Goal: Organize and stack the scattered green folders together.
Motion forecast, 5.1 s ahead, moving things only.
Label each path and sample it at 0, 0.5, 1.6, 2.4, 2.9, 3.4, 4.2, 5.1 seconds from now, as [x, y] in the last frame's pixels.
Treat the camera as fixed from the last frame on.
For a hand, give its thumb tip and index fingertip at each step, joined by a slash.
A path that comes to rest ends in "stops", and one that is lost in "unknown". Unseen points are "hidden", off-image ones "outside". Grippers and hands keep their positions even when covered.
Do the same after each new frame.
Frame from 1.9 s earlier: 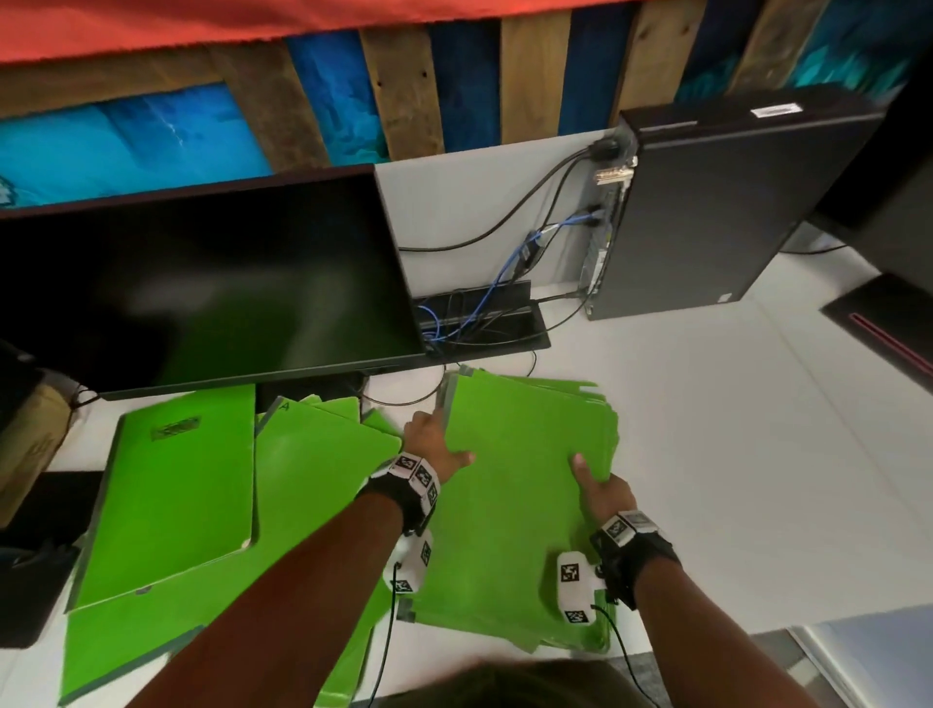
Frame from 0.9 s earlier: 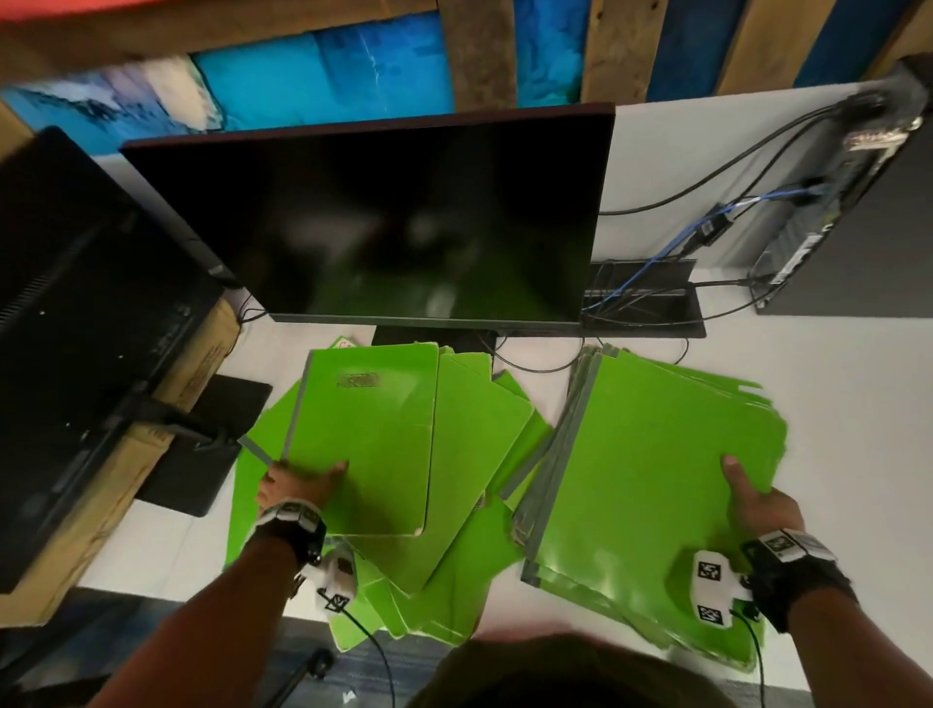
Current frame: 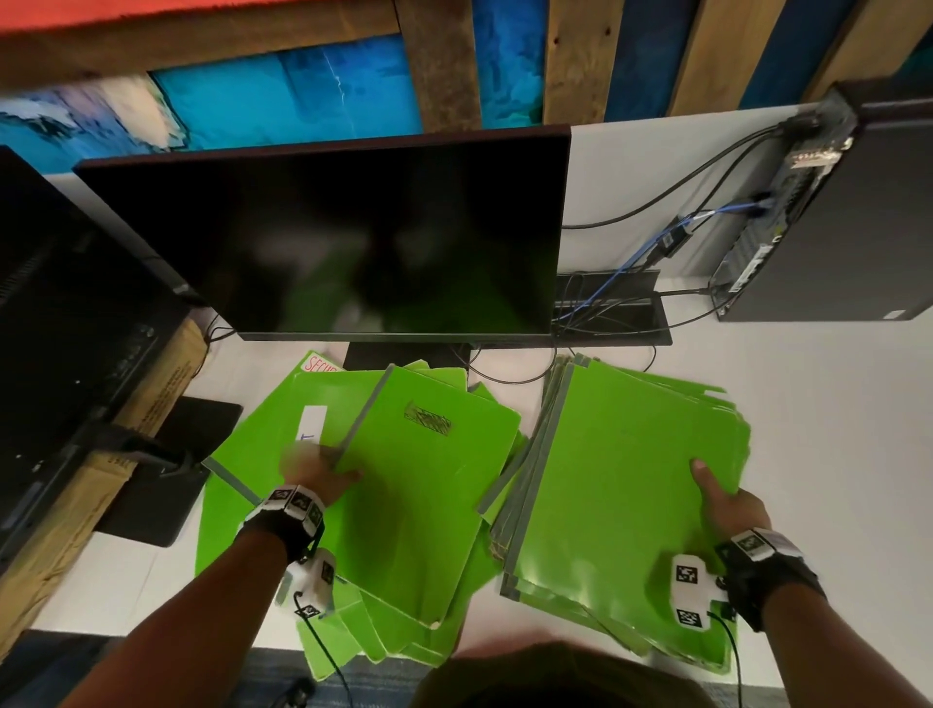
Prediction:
stack of green folders: [630, 499] [631, 500] [621, 511] [624, 514] [625, 513] [622, 512] [618, 513] [650, 545]
green folder with dark scribbled mark: [415, 489] [431, 497] [618, 505] [616, 513] [618, 513] [614, 512] [612, 509] hidden
green folder labeled I.T: [306, 431] [306, 431] [306, 431] [341, 481] [360, 509] [382, 532] [392, 539] [558, 466]
left hand: [364, 459]/[339, 450] [387, 463]/[352, 451] [550, 452]/[515, 425] unknown

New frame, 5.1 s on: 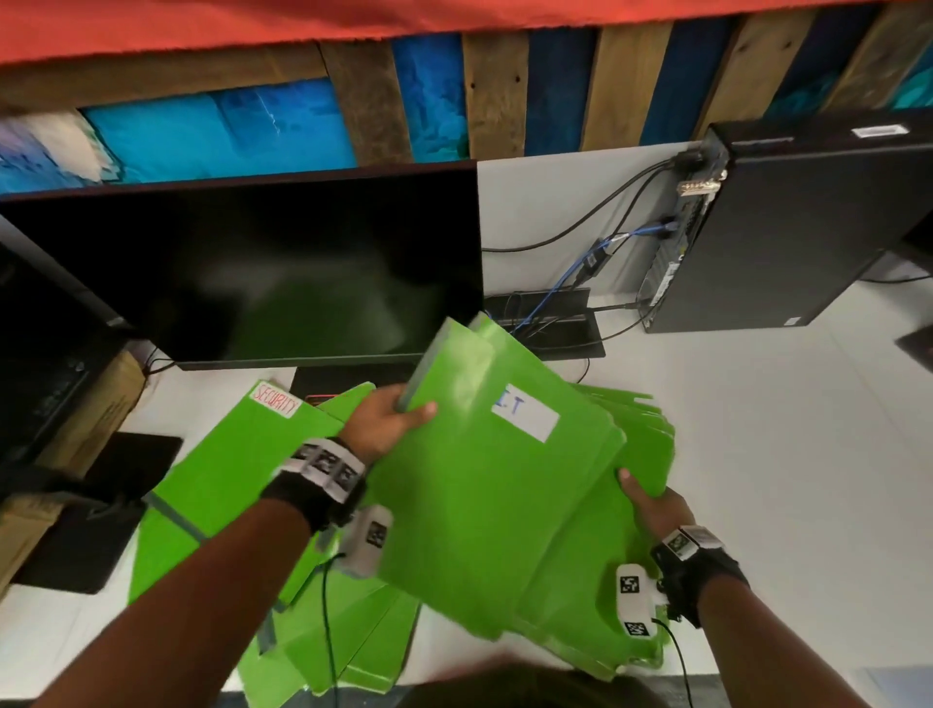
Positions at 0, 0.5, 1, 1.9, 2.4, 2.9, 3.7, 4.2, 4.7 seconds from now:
stack of green folders: [590, 547] [570, 522] [561, 519] [566, 516] [567, 516] [568, 515] [561, 515] [565, 531] [557, 536]
green folder labeled I.T: [488, 474] [560, 519] [561, 518] [563, 515] [565, 513] [565, 517] [560, 515] [565, 527] hidden
green folders with SECURITY label: [245, 474] [245, 474] [245, 474] [245, 522] [199, 532] [204, 525] [202, 486] [514, 306] [572, 469]
left hand: [445, 407]/[430, 416] [501, 444]/[477, 435] [394, 444]/[363, 430] [189, 536]/[175, 535] [239, 592]/[237, 596] [209, 577]/[208, 586] [173, 542]/[167, 508] [383, 337]/[377, 292] [490, 437]/[493, 396]
right hand: [619, 470]/[626, 492] [662, 458]/[640, 499] [622, 465]/[630, 502] [619, 465]/[639, 514] [620, 466]/[642, 521] [620, 466]/[641, 521] [619, 466]/[634, 510] [623, 468]/[630, 498] [679, 463]/[647, 503]

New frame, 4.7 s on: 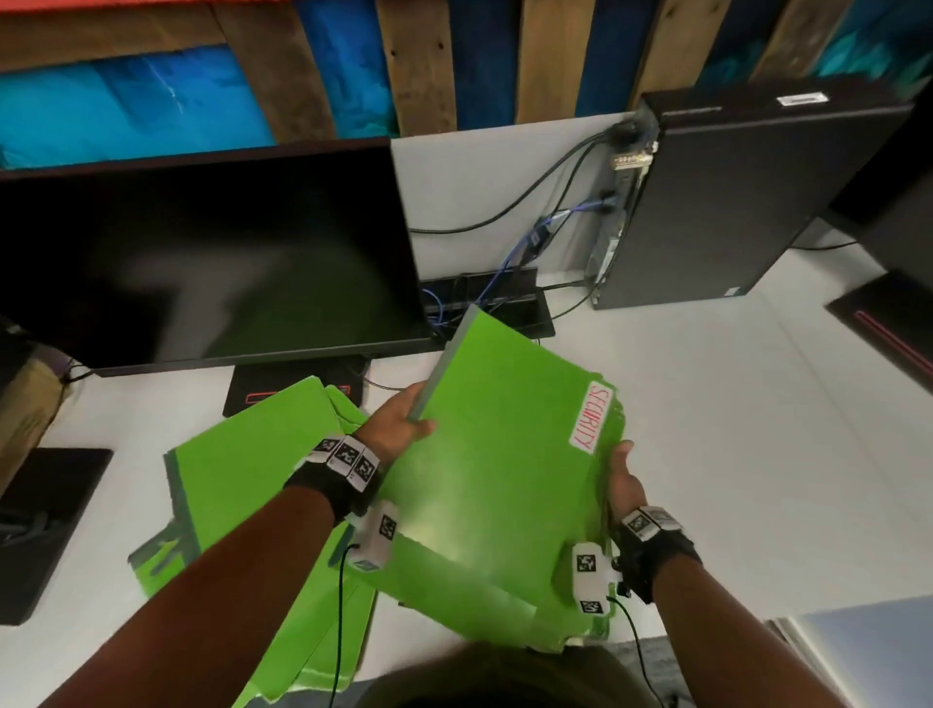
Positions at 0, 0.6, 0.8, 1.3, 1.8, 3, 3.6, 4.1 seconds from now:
stack of green folders: [510, 518] [526, 504] [517, 498] [517, 497] [516, 497] [523, 495] [515, 507] [511, 505]
green folders with SECURITY label: [503, 460] [500, 479] [508, 471] [507, 471] [507, 472] [517, 476] hidden hidden
plain green folder with gray spine: [255, 467] [255, 467] [255, 467] [264, 556] [258, 558] [269, 425] [503, 491] [483, 497]
bunch of plain green folders: hidden hidden hidden hidden hidden [264, 625] [264, 625] [304, 547]
left hand: [436, 427]/[439, 384] [438, 470]/[418, 432] [403, 459]/[378, 432] [237, 573]/[176, 592] [207, 545]/[165, 536] [204, 434]/[201, 383] [444, 451]/[420, 426] [283, 494]/[227, 486]
right hand: [624, 439]/[597, 478] [576, 445]/[586, 476] [573, 447]/[586, 487] [570, 449]/[589, 489] [569, 448]/[588, 488] [574, 451]/[583, 474] [588, 442]/[582, 473] [574, 449]/[583, 487]

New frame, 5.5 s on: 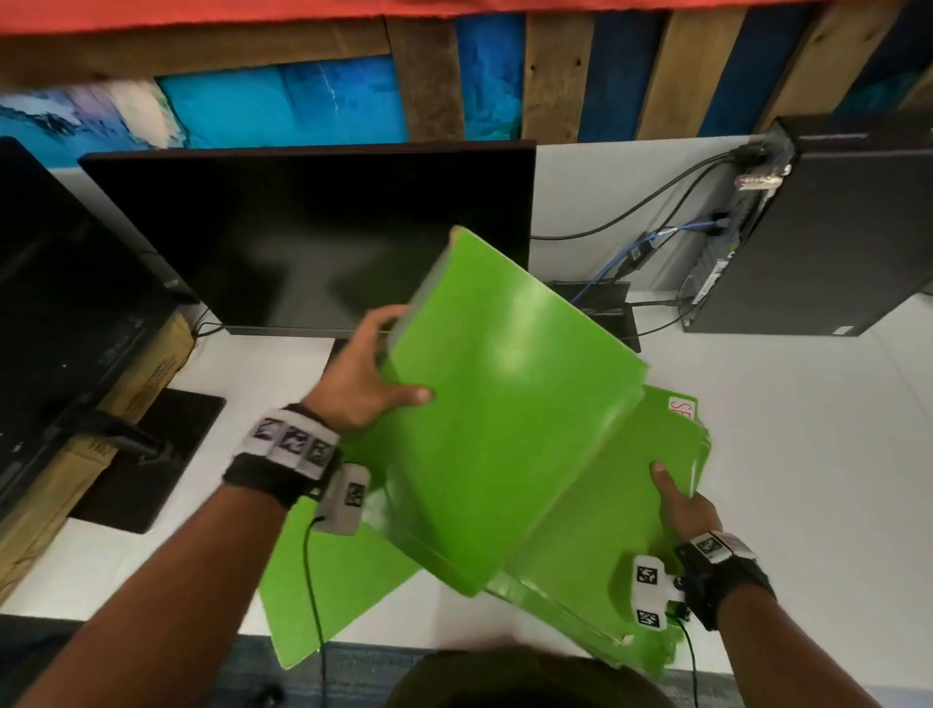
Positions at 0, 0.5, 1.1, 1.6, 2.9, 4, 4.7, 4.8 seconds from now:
stack of green folders: [598, 533] [581, 516] [577, 503] [582, 501] stops
bunch of plain green folders: [496, 409] [573, 480] [577, 471] stops
pair of plain green folders: [328, 577] [328, 577] [366, 497] [360, 523] [311, 431] [362, 445] [340, 460] [339, 447]
left hand: [424, 403]/[413, 320] [520, 440]/[491, 384] [426, 421]/[404, 390] [325, 511]/[282, 474] [277, 424]/[230, 432] [330, 469]/[320, 481] [313, 485]/[326, 492] [316, 471]/[334, 479]
right hand: [653, 467]/[663, 501] [685, 463]/[667, 504] [655, 464]/[657, 499] stops

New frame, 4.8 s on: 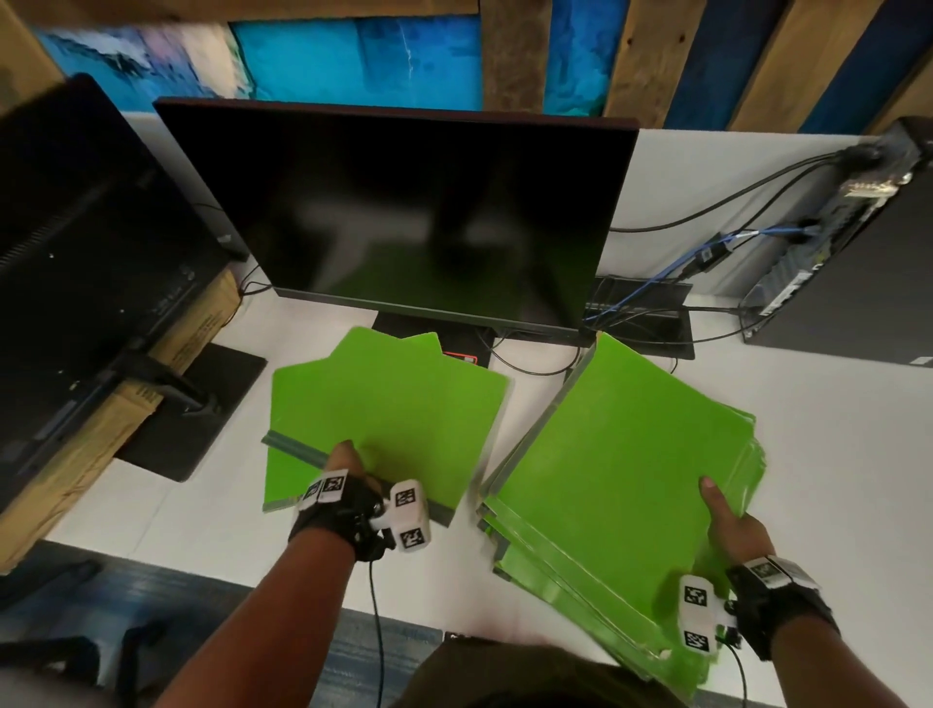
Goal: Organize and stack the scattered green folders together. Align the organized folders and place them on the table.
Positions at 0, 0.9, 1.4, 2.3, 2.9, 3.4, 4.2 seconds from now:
stack of green folders: [622, 504] [622, 502] [634, 505] [623, 506] [640, 500] [645, 416] [637, 433]
pair of plain green folders: [386, 423] [352, 473] [421, 412] [627, 489] [643, 489] hidden hidden
left hand: [353, 442]/[371, 452] [300, 486]/[292, 477] [338, 410]/[347, 368] [560, 417]/[553, 393] [628, 403]/[588, 405] [568, 423]/[542, 371] [521, 358]/[518, 321]
right hand: [700, 480]/[707, 528] [703, 480]/[707, 526] [705, 482]/[705, 512] [739, 484]/[707, 505] [704, 508]/[722, 491] [713, 479]/[747, 432] [893, 400]/[782, 373]

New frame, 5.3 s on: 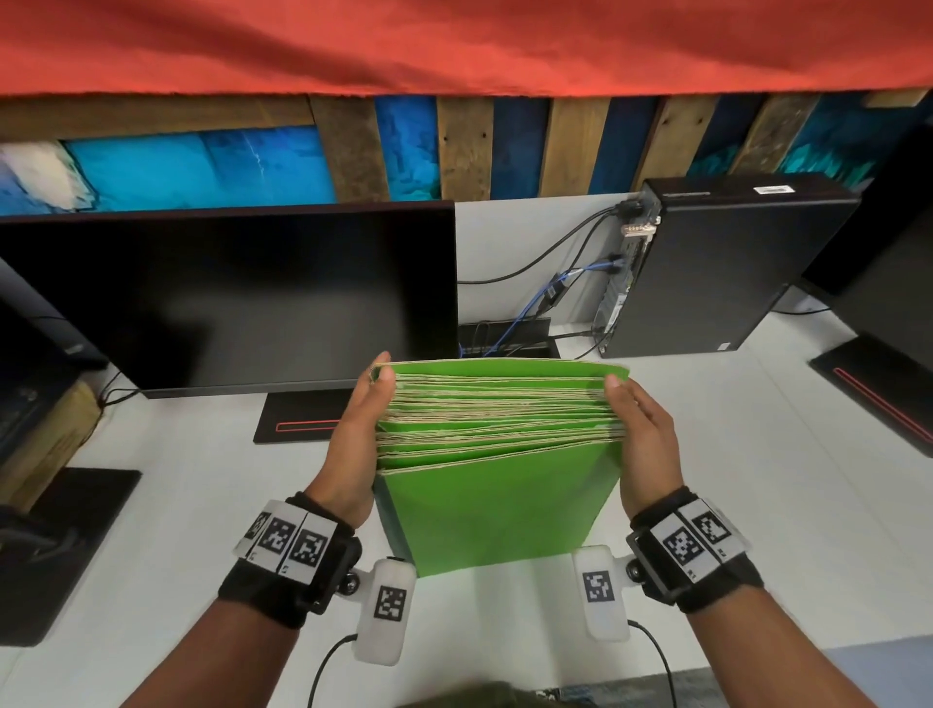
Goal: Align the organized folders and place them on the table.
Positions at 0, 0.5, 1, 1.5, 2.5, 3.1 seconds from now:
stack of green folders: [500, 464] [504, 469] [501, 473] [499, 478] [500, 480] [629, 501]
left hand: [393, 370]/[398, 353] [398, 382]/[404, 357] [411, 402]/[407, 367] [403, 388]/[411, 366] [440, 495]/[394, 440] [580, 421]/[544, 444]
right hand: [604, 371]/[586, 375] [611, 383]/[593, 374] [606, 396]/[589, 377] [621, 397]/[600, 367] [560, 484]/[574, 454] [688, 418]/[696, 450]

